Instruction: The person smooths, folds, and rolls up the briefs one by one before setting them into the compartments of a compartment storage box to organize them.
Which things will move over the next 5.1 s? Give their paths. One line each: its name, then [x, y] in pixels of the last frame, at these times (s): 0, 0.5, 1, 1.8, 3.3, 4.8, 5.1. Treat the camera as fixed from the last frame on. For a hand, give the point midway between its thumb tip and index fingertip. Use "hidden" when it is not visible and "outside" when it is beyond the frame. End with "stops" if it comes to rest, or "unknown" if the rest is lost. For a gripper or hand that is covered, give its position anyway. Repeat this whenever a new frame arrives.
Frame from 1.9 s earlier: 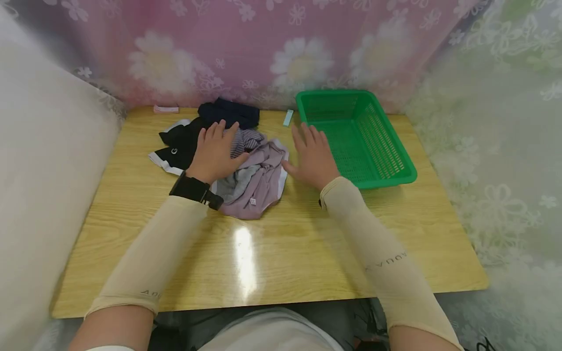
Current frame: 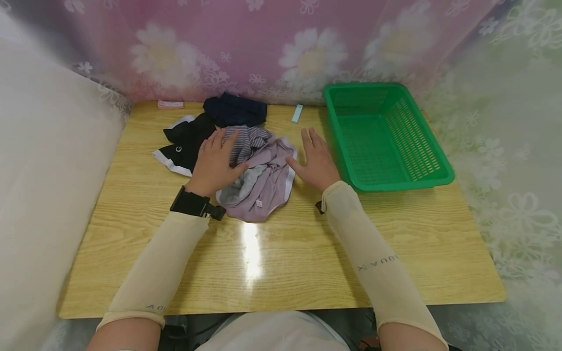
mauve boxer briefs: [262, 181] [262, 181] [262, 181] [259, 180] [260, 165] [268, 156] [271, 161]
left hand: [246, 148] [241, 157] [235, 171] [225, 190] [215, 159] [216, 147] [217, 139]
right hand: [298, 143] [296, 144] [293, 144] [292, 147] [309, 135] [338, 125] [339, 120]

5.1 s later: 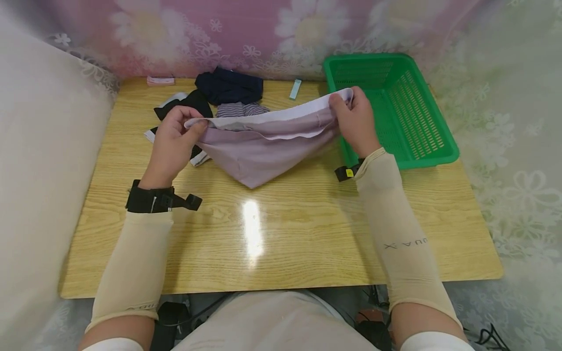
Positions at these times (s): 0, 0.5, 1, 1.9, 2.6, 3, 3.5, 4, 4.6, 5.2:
mauve boxer briefs: [265, 143] [266, 140] [268, 141] [266, 153] [267, 182] [265, 188] [266, 182] stops
left hand: [207, 120] [210, 117] [211, 121] [189, 119] [209, 147] [217, 155] [215, 143] [212, 147] [220, 186] [213, 195]
right hand: [339, 98] [347, 102] [340, 104] [365, 103] [345, 137] [326, 147] [331, 134] [332, 148] [333, 183] [339, 189]

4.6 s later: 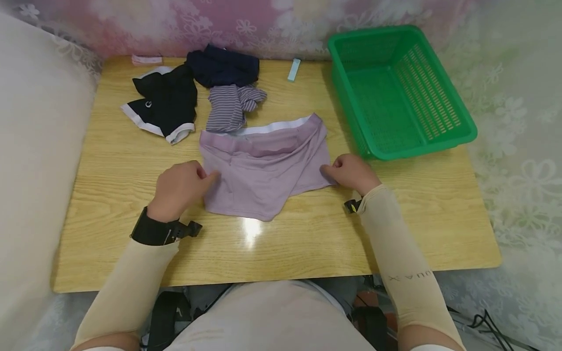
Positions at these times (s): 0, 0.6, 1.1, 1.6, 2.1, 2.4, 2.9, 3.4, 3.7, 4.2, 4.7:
mauve boxer briefs: [265, 170] [266, 171] [270, 174] [273, 175] [276, 176] [275, 174] [281, 171] [276, 168] stops
left hand: [214, 178] [207, 186] [211, 175] [276, 148] [277, 145] [272, 132] [278, 171] [276, 202] [261, 194] [218, 191] [207, 198]
right hand: [334, 173] [340, 180] [346, 184] [324, 194] [325, 197] [333, 199] [342, 188] [342, 187] [347, 183] [352, 190] [355, 193]

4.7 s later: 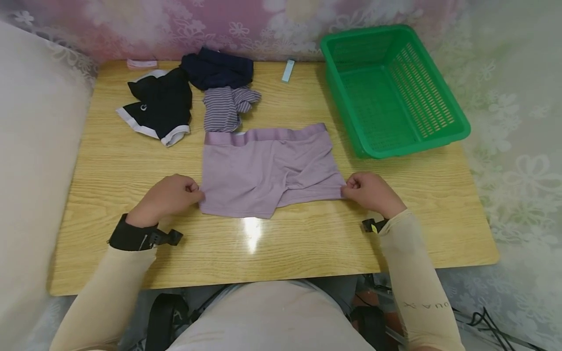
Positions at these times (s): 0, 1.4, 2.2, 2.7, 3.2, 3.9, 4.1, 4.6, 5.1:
mauve boxer briefs: [270, 172] [272, 177] [268, 168] [270, 171] [265, 174] [256, 173] stops
left hand: [202, 199] [216, 144] [206, 177] [203, 188] [204, 185] [204, 141] stops
right hand: [350, 192] [335, 141] [343, 179] [350, 186] [346, 184] [330, 163] [316, 160] [278, 172] [255, 175]

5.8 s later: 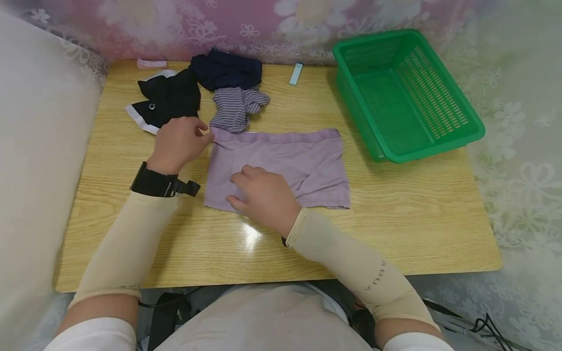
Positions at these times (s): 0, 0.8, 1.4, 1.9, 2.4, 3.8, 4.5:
mauve boxer briefs: [276, 165] [268, 166] [268, 165] [268, 164] [272, 165] [350, 156] [364, 174]
left hand: [213, 132] [216, 138] [216, 140] [214, 140] [216, 138] [268, 101] [328, 103]
right hand: [236, 191] [214, 203] [211, 202] [212, 204] [213, 201] [293, 176] [347, 188]

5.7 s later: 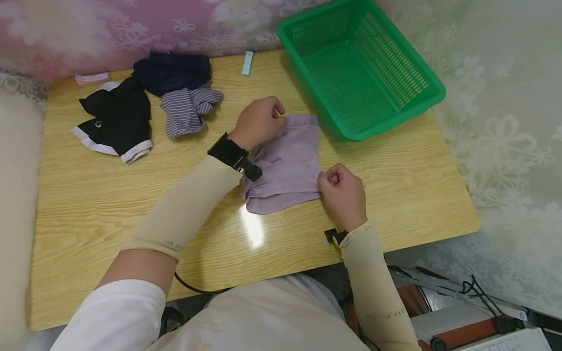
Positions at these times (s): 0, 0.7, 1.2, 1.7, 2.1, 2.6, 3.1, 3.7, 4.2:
mauve boxer briefs: [285, 166] [283, 163] [280, 162] [270, 156] [260, 151] [260, 148] stops
left hand: [287, 117] [255, 125] [253, 128] [235, 122] [228, 133] [231, 133] [229, 130] [224, 124] [235, 128]
right hand: [327, 177] [314, 140] [304, 131] [298, 132] [280, 169] [276, 180] [283, 190] [266, 187] [254, 184]

